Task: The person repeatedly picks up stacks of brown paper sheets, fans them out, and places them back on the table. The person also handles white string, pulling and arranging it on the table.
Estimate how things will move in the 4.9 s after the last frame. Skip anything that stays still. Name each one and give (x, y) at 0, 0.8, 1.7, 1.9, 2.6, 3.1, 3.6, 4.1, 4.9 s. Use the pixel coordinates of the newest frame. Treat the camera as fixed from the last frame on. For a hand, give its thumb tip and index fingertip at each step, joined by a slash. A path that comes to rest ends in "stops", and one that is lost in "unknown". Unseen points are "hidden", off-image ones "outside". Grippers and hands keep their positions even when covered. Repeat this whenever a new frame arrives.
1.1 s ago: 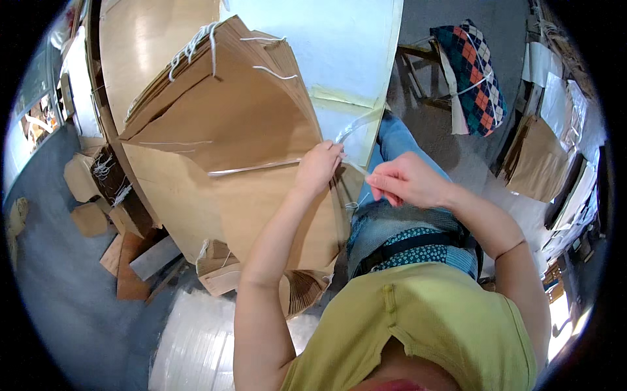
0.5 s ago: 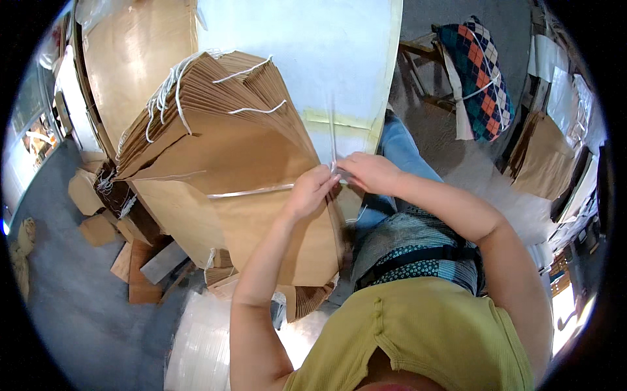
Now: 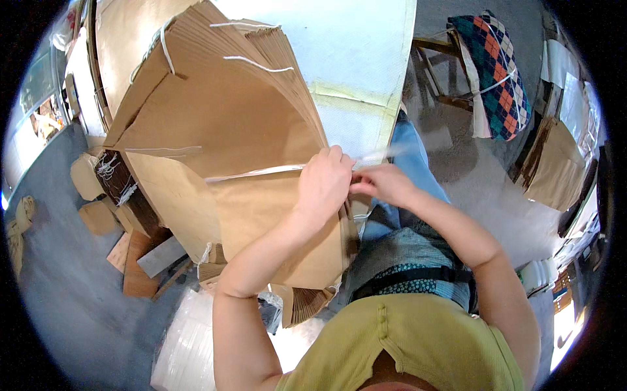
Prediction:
stack of brown paper bags: (257, 164) (255, 169) (250, 151) (234, 152) (247, 169) (253, 168) (248, 165) (253, 165) (259, 187)
translucent white plastic string: (294, 168) (307, 177) (277, 170) (270, 215) (281, 178) (284, 173) (270, 177) (270, 174) (272, 180)
left hand: (350, 166)/(340, 166) (349, 197)/(348, 182) (316, 184)/(327, 193) (271, 236)/(286, 234) (329, 198)/(327, 167) (328, 179)/(333, 177) (322, 173)/(318, 178) (318, 167)/(313, 171) (260, 236)/(254, 220)
right hand: (351, 186)/(358, 183) (347, 167)/(344, 172) (324, 164)/(330, 165) (332, 208)/(340, 205) (324, 166)/(326, 170) (357, 189)/(346, 165) (332, 167)/(320, 160) (337, 170)/(329, 163) (318, 223)/(304, 208)

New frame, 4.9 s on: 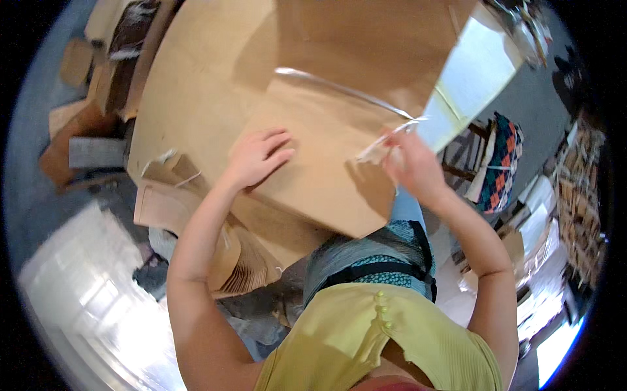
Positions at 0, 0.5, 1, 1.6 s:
stack of brown paper bags: (348, 103) (345, 87) (348, 84) (372, 47)
translucent white plastic string: (377, 103) (370, 105) (370, 112) (354, 127)
left hand: (288, 154)/(289, 137) (300, 183)/(296, 153) (279, 79)/(269, 83) (302, 91)/(253, 81)
right hand: (384, 163)/(383, 142) (340, 222)/(324, 206) (406, 137)/(409, 121) (375, 126)/(369, 123)

